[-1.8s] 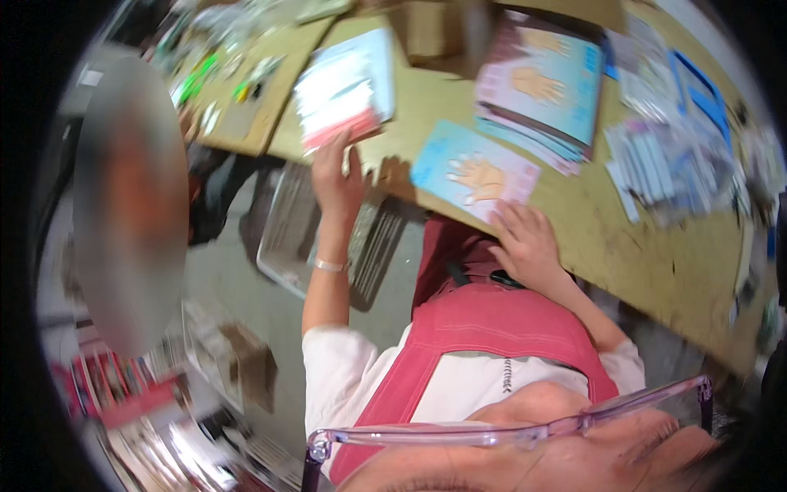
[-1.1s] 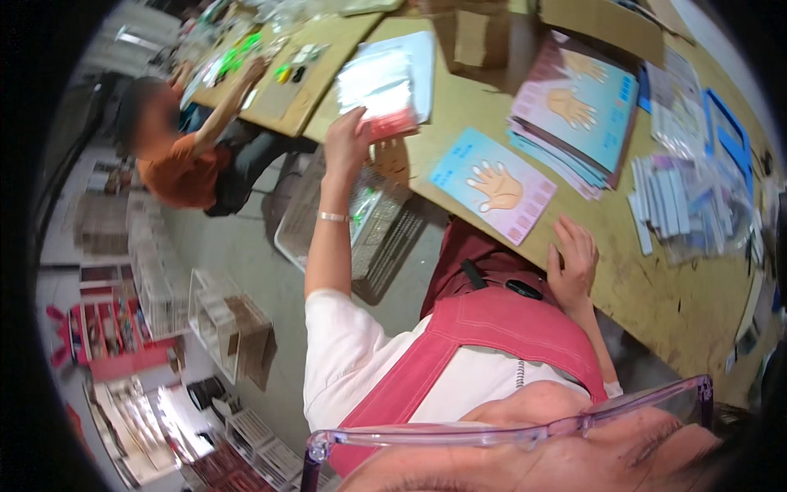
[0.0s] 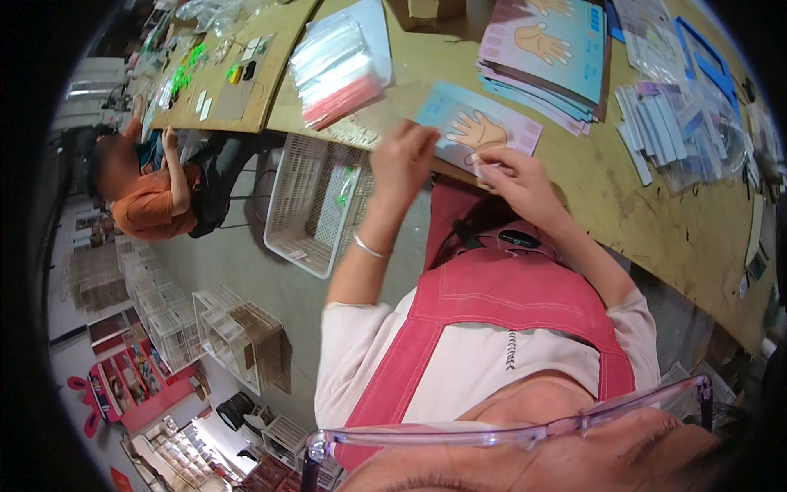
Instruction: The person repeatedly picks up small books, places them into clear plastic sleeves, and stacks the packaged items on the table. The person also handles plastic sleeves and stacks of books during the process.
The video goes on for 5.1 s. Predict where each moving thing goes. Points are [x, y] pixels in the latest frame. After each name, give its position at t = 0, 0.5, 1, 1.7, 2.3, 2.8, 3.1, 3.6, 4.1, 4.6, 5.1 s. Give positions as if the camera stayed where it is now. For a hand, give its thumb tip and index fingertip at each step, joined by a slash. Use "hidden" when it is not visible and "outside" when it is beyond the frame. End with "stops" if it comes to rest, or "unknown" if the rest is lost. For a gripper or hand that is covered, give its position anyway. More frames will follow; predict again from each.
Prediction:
pink and blue hand-print card: [480, 130] [480, 130] [480, 130] [480, 130] [480, 130] [479, 142] [537, 141] [553, 188] [550, 201] [538, 188] [534, 179]
clear plastic sleeve: [437, 133] [436, 124] [435, 125] [437, 123] [434, 117] [429, 115] [425, 113] [440, 111] [440, 116] [460, 124] [465, 120]
left hand: [433, 138]/[431, 135] [468, 164]/[468, 150] [464, 162]/[458, 161] [460, 170]/[457, 158] [441, 162]/[441, 145] [445, 163]/[439, 139] [444, 155]/[436, 135] [485, 145]/[480, 120] [491, 145]/[493, 129] [497, 155]/[499, 144] [478, 153]/[480, 147]
right hand: [484, 168]/[479, 161] [473, 147]/[471, 152] [465, 156]/[472, 165] [483, 152]/[489, 137] [521, 141]/[543, 125] [529, 127]/[529, 120] [548, 167]/[541, 179] [565, 206]/[558, 198] [568, 205]/[558, 200] [551, 195]/[541, 192] [552, 187]/[543, 187]

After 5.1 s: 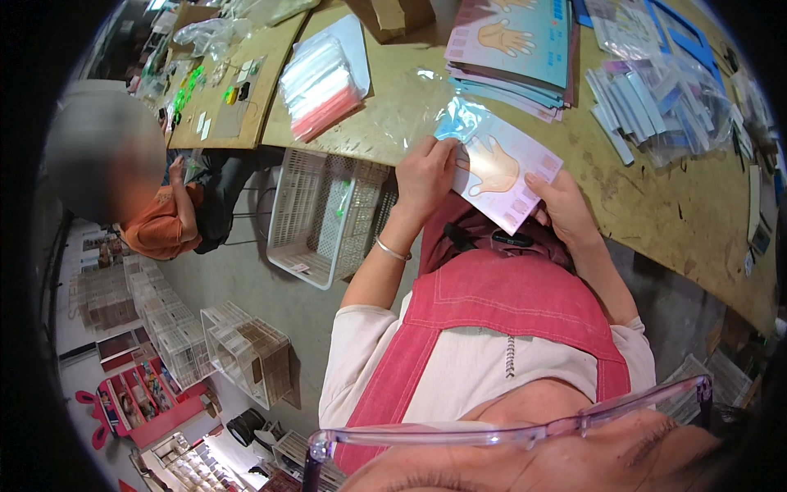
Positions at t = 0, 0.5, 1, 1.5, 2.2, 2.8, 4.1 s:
pink and blue hand-print card: [496, 162] [476, 150] [451, 129] [436, 128] [438, 119] [414, 142] [564, 182]
clear plastic sleeve: [438, 121] [465, 137] [448, 132] [437, 129] [442, 116] [427, 130] [546, 171]
slim nail file: hidden hidden hidden [595, 99] [448, 98] hidden hidden
left hand: [453, 150]/[453, 144] [475, 172]/[475, 169] [473, 163]/[471, 158] [469, 164]/[467, 159] [421, 108]/[427, 99] [346, 106]/[350, 96] [472, 76]/[458, 86]
right hand: [527, 176]/[520, 177] [509, 169]/[502, 174] [500, 162]/[510, 165] [609, 124]/[614, 113] [474, 133]/[467, 102] [449, 74]/[437, 65] [584, 244]/[600, 247]

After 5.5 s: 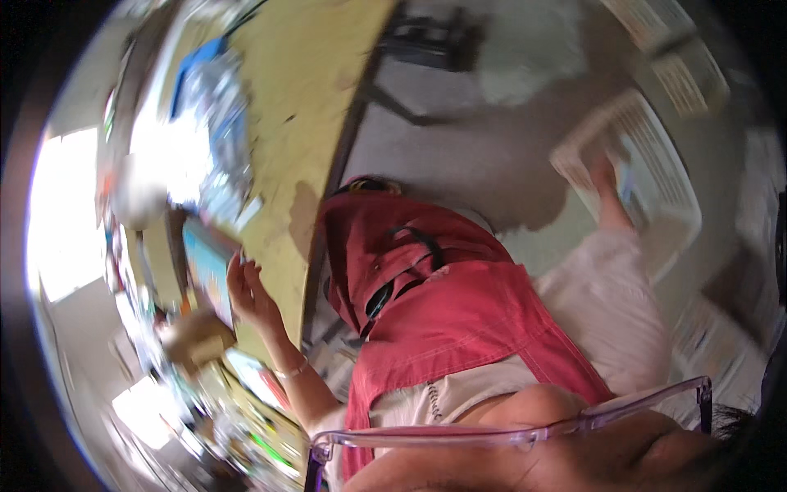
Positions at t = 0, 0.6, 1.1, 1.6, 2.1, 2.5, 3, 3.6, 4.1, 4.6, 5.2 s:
white plastic basket: [630, 178] [550, 158] [482, 150] [378, 223] stops
small open cardboard box: [197, 341] [197, 341] [197, 341] [197, 341] [183, 354] [185, 346] stops
stack of hand-print sheets: [211, 264] [211, 264] [211, 264] [211, 264] [211, 264] [218, 267] [221, 263] [225, 260] [228, 279] stops
large clear plastic bag: [215, 135] [215, 135] [215, 135] [215, 135] [215, 135] [215, 135] [215, 135] [215, 135] [215, 135] [215, 135] [194, 171]
pile of slim nail files: [221, 160] [221, 160] [221, 160] [221, 160] [221, 160] [221, 160] [221, 160] [221, 160] [221, 160] [221, 160] [225, 180]
pink and blue hand-print card: hidden hidden hidden hidden hidden [212, 260] [216, 259] [219, 257] [222, 280] [219, 289] [219, 289]
left hand: [246, 267]/[236, 255] [276, 336]/[267, 333] [268, 344]/[260, 344] [216, 329]/[217, 323] [212, 343]/[211, 336] [226, 304]/[231, 294] [223, 290]/[236, 288] [224, 288]/[239, 287] [226, 313]/[239, 309] [233, 320]/[219, 318] [250, 236]/[254, 230]
right hand: [594, 153]/[599, 144] [521, 144]/[522, 137] [448, 192]/[449, 187] [316, 246]/[310, 238] [260, 255]/[238, 232] [218, 241]/[230, 232] [223, 239]/[231, 236] [226, 243]/[236, 235] [233, 272]/[236, 264] [224, 97]/[224, 64] [173, 137]/[176, 137]

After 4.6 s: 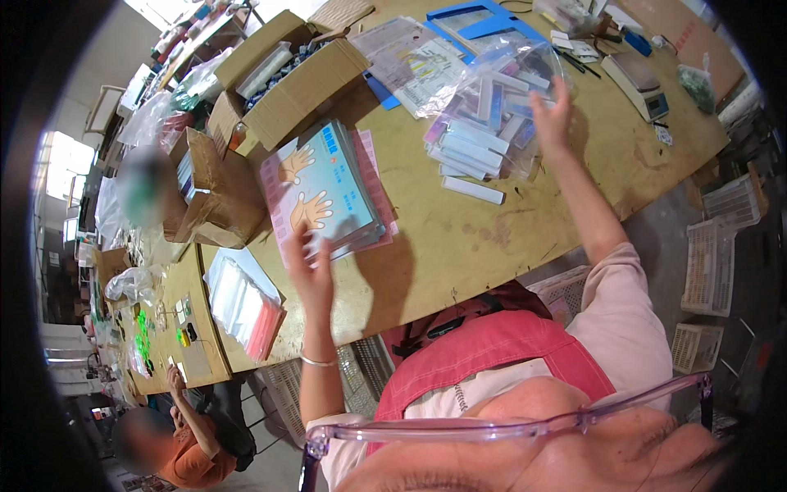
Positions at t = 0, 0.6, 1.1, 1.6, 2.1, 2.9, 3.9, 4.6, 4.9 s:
large clear plastic bag: [498, 105] [468, 101] [407, 100] [420, 79] [494, 71] [382, 115] hidden hidden hidden
pile of slim nail files: [484, 127] [462, 136] [424, 149] [423, 156] [424, 146] stops
left hand: [324, 242]/[306, 222] [449, 202]/[426, 194] [416, 171]/[391, 165] [441, 195]/[386, 186] [431, 212]/[384, 197] [306, 187]/[314, 178] [162, 221]/[168, 211] [294, 270]/[280, 261] [294, 271]/[282, 261]
right hand: [529, 93]/[553, 77] [476, 56]/[477, 59] [402, 6]/[389, 6] outside [600, 2]/outside [595, 90]/[581, 75] [349, 239]/[326, 210] [351, 234]/[333, 210] [350, 234]/[336, 212]

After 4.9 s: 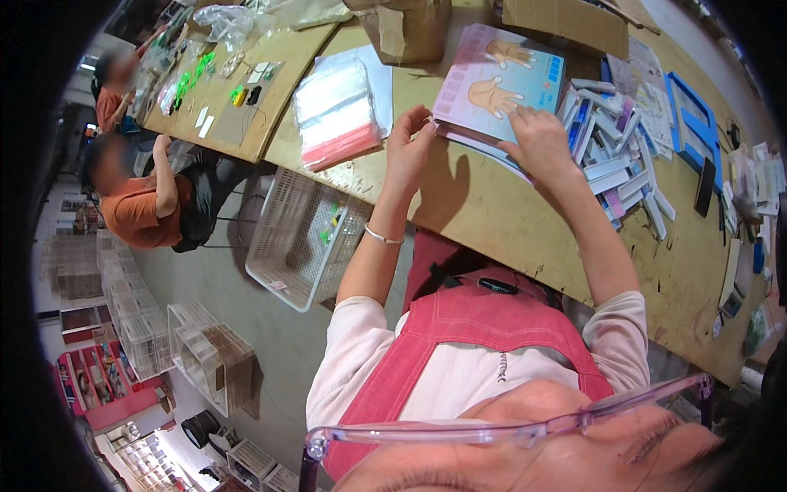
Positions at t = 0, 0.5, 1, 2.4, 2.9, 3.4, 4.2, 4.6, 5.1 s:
pink and blue hand-print card: [500, 84] [500, 84] [500, 84] [504, 73] [562, 79] [487, 222] [470, 195] stops
left hand: [432, 124]/[423, 107] [450, 147]/[451, 139] [478, 144]/[486, 152] [459, 156]/[467, 149] [497, 185]/[480, 143] [471, 271]/[482, 250] [477, 224]/[474, 195] [483, 218]/[472, 188] [482, 216]/[471, 185]
right hand: [505, 146]/[515, 120] [506, 147]/[517, 123] [508, 151]/[512, 118] [517, 121]/[521, 107] [594, 132]/[600, 124] [553, 266]/[561, 240] [514, 189]/[517, 180] stops

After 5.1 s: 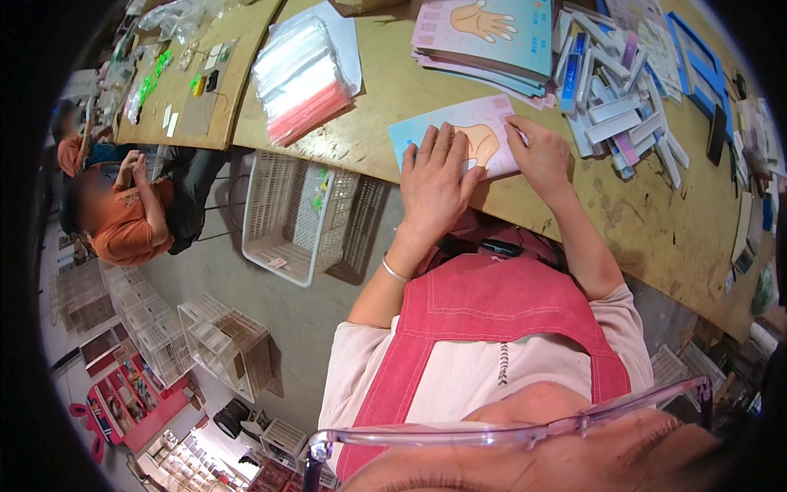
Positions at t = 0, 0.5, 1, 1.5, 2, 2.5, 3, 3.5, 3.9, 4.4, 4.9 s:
pink and blue hand-print card: [456, 141] [456, 142] [457, 143] [463, 140] [459, 140] [457, 142] [457, 131] [450, 126] stops
left hand: [476, 169]/[461, 134] [476, 168]/[461, 134] [477, 170]/[461, 134] [475, 173]/[459, 133] [449, 175]/[443, 140] [407, 190]/[384, 170] [451, 190]/[439, 159] [421, 204]/[416, 170] [429, 201]/[404, 169] [343, 135]/[330, 117] [301, 96]/[302, 94]
right hand: [509, 128]/[508, 121] [509, 128]/[509, 121] [511, 130]/[511, 121] [482, 216]/[488, 176] [510, 206]/[513, 170] [511, 201]/[515, 166] [463, 205]/[455, 167] [505, 216]/[517, 163] [513, 211]/[527, 162] [493, 207]/[496, 172] [507, 198]/[510, 168]

